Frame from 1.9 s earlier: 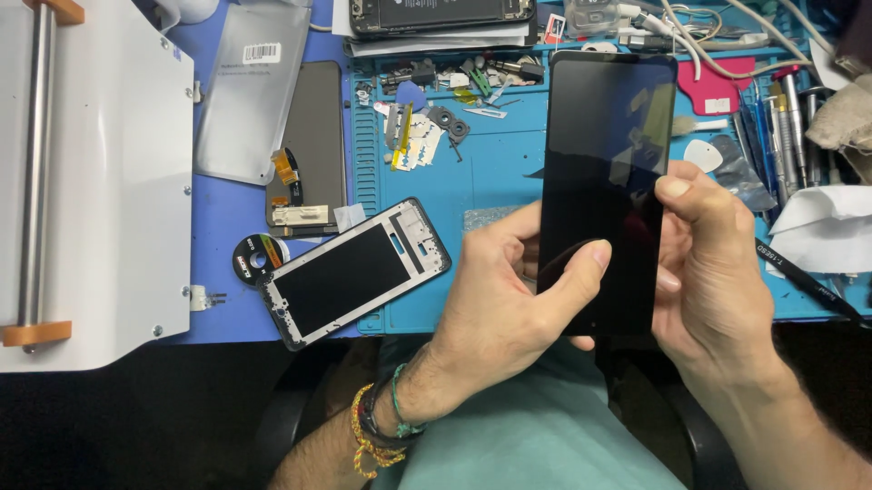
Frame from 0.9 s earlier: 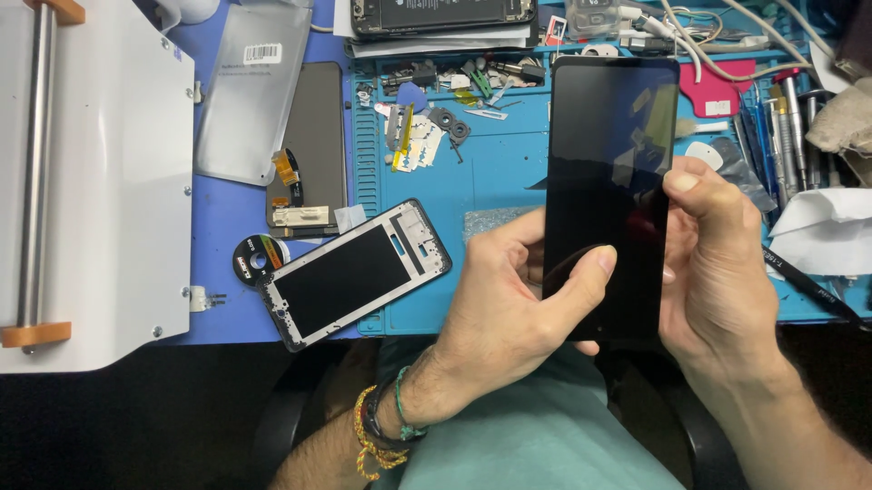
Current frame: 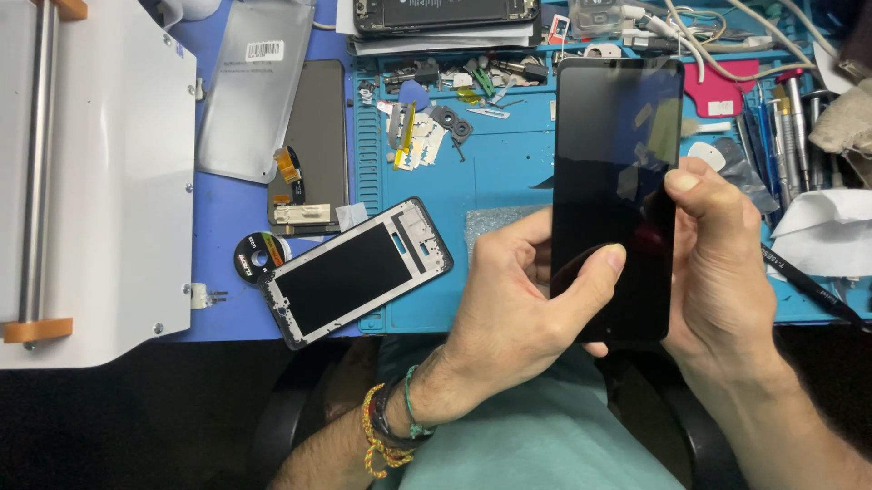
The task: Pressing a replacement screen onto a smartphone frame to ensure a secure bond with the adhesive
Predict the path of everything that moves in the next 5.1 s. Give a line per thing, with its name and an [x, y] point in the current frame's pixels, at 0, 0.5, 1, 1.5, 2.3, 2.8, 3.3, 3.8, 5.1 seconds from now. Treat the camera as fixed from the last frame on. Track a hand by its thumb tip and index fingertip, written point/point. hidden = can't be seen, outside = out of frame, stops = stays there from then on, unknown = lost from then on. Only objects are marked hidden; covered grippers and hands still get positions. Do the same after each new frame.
smartphone with black screen: [616, 200] [616, 201] [622, 204] [627, 210] [634, 218] [639, 223] [648, 224] [643, 221] [615, 203]
left hand: [623, 254]/[618, 254] [623, 261]/[622, 256] [626, 262]/[627, 253] [633, 267]/[631, 262] [635, 277]/[631, 275] [637, 279]/[615, 297] [641, 286]/[612, 302] [635, 280]/[605, 297] [618, 246]/[617, 245]
right hand: [671, 175]/[689, 213] [666, 177]/[651, 182] [661, 177]/[630, 164] [656, 180]/[637, 187] [644, 189]/[627, 201] [638, 192]/[621, 202] [639, 190]/[631, 195] [625, 190]/[628, 195] [624, 216]/[605, 197]

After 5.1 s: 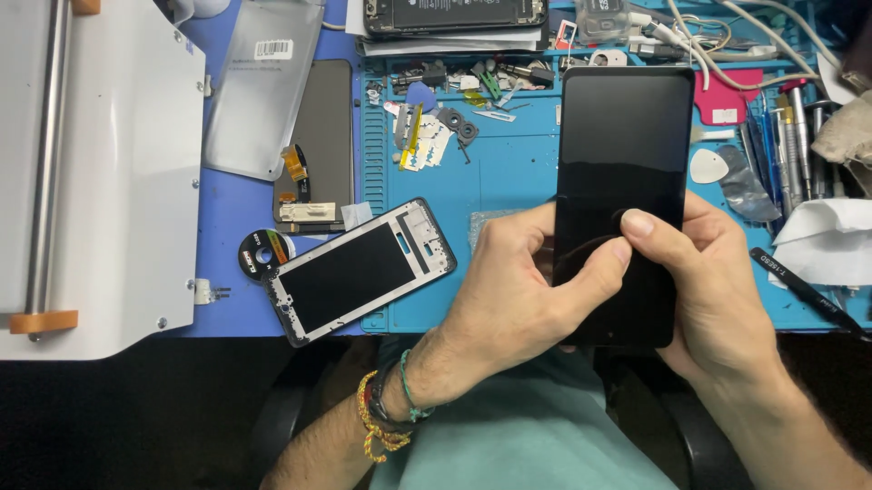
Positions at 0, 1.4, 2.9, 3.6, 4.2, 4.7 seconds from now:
left hand: [625, 249]/[623, 249] [565, 175]/[570, 168] [564, 171]/[568, 170] [564, 168]/[570, 172] [557, 165]/[562, 168] [563, 170]/[567, 173]

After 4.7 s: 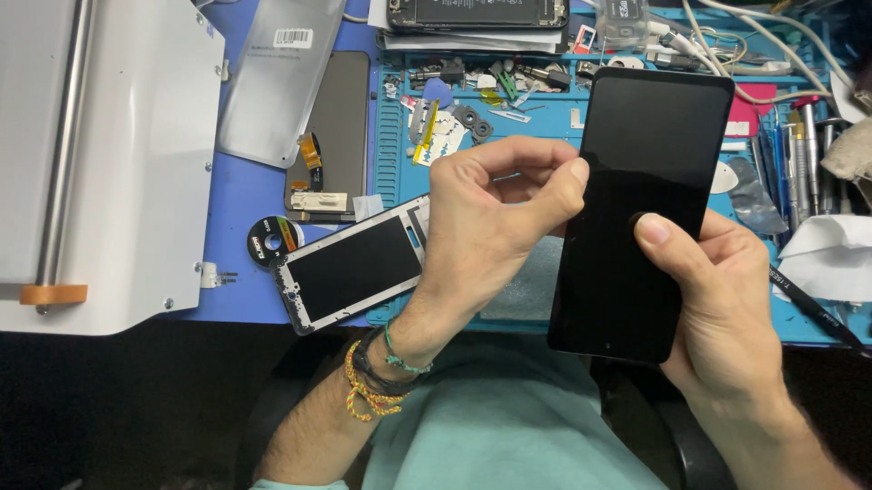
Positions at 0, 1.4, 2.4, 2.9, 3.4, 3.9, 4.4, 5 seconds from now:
smartphone with black screen: [638, 215] [635, 220] [633, 224] [630, 224] [625, 225] [622, 224] [622, 229] [621, 233]
left hand: [585, 168]/[588, 171] [584, 169]/[588, 176] [594, 180]/[597, 187] [594, 182]/[598, 187] [596, 180]/[595, 188] [597, 184]/[604, 190] [604, 186]/[580, 215] [610, 193]/[604, 212]
right hand: [643, 222]/[625, 207] [637, 228]/[623, 221] [635, 233]/[619, 215] [630, 236]/[618, 215] [625, 232]/[613, 217] [624, 231]/[609, 217] [623, 236]/[609, 221] [621, 239]/[607, 219]

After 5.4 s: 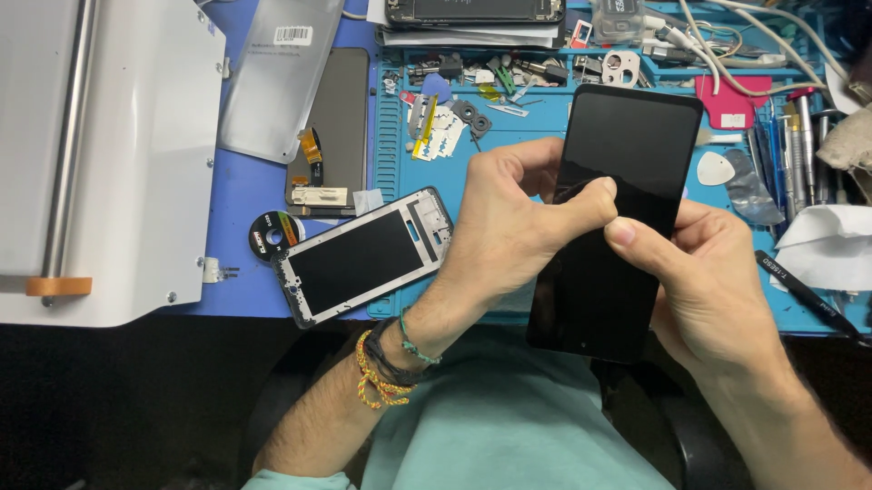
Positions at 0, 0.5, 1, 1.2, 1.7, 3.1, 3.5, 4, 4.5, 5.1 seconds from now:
smartphone with black screen: [613, 223] [611, 223] [626, 218] [624, 202] [633, 220] stops
left hand: [604, 184]/[595, 204] [612, 184]/[616, 196] [612, 196]/[556, 238] [615, 196]/[591, 229] [623, 219]/[599, 247] [624, 217]/[582, 256] [622, 217]/[587, 255] [617, 214]/[585, 252] stops
right hand: [612, 231]/[603, 214] [610, 230]/[602, 220] [629, 221]/[612, 202] [631, 203]/[611, 190] [622, 195]/[611, 189] [655, 192]/[641, 203] [659, 189]/[643, 204] [671, 183]/[627, 166] [678, 185]/[631, 164] [684, 181]/[630, 155]

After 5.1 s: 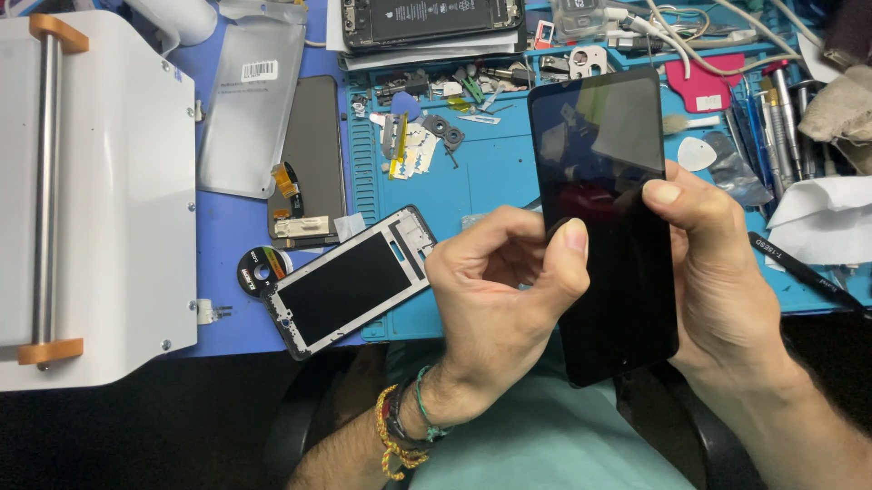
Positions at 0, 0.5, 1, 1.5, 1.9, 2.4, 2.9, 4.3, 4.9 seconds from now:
smartphone with black screen: [608, 226] [602, 222] [600, 221] [607, 204] [593, 205] [594, 260] [598, 231] [601, 234] [604, 238]
left hand: [580, 230]/[555, 266] [573, 227]/[555, 260] [570, 224]/[552, 258] [565, 203]/[559, 237] [596, 218]/[601, 208] [603, 256]/[610, 256] [614, 227]/[615, 234] [610, 243]/[616, 234] [616, 242]/[617, 237]
right hand: [648, 186]/[595, 161] [653, 183]/[633, 197] [658, 179]/[637, 194] [665, 167]/[680, 205] [657, 172]/[648, 184] [647, 215]/[642, 232] [656, 175]/[653, 178] [659, 178]/[666, 189] [661, 167]/[666, 176]

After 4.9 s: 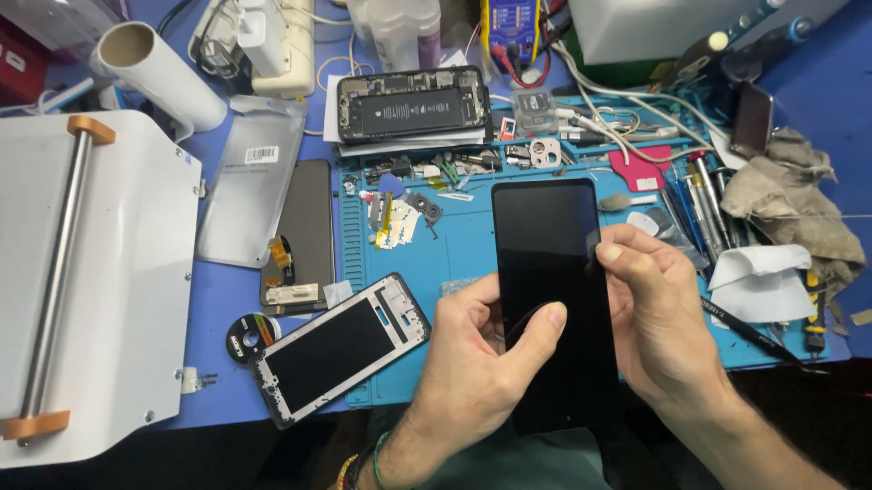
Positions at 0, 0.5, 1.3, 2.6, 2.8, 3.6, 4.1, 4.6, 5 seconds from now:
smartphone with black screen: [556, 305] [555, 307] [556, 308] [561, 310] [562, 311] [565, 314] stops
left hand: [562, 309]/[564, 305] [559, 314]/[563, 309] [560, 318]/[565, 309] [564, 322]/[572, 302] [565, 323]/[572, 301] [568, 326]/[570, 324] [567, 331]/[573, 332] [571, 332]/[578, 328] [573, 330]/[571, 339]
right hand: [596, 246]/[602, 253] [596, 261]/[596, 261] [588, 265]/[586, 264] [580, 270]/[557, 246] [579, 270]/[555, 251] [573, 273]/[555, 265] [566, 275]/[558, 274] [565, 273]/[563, 278] [561, 271]/[556, 272]

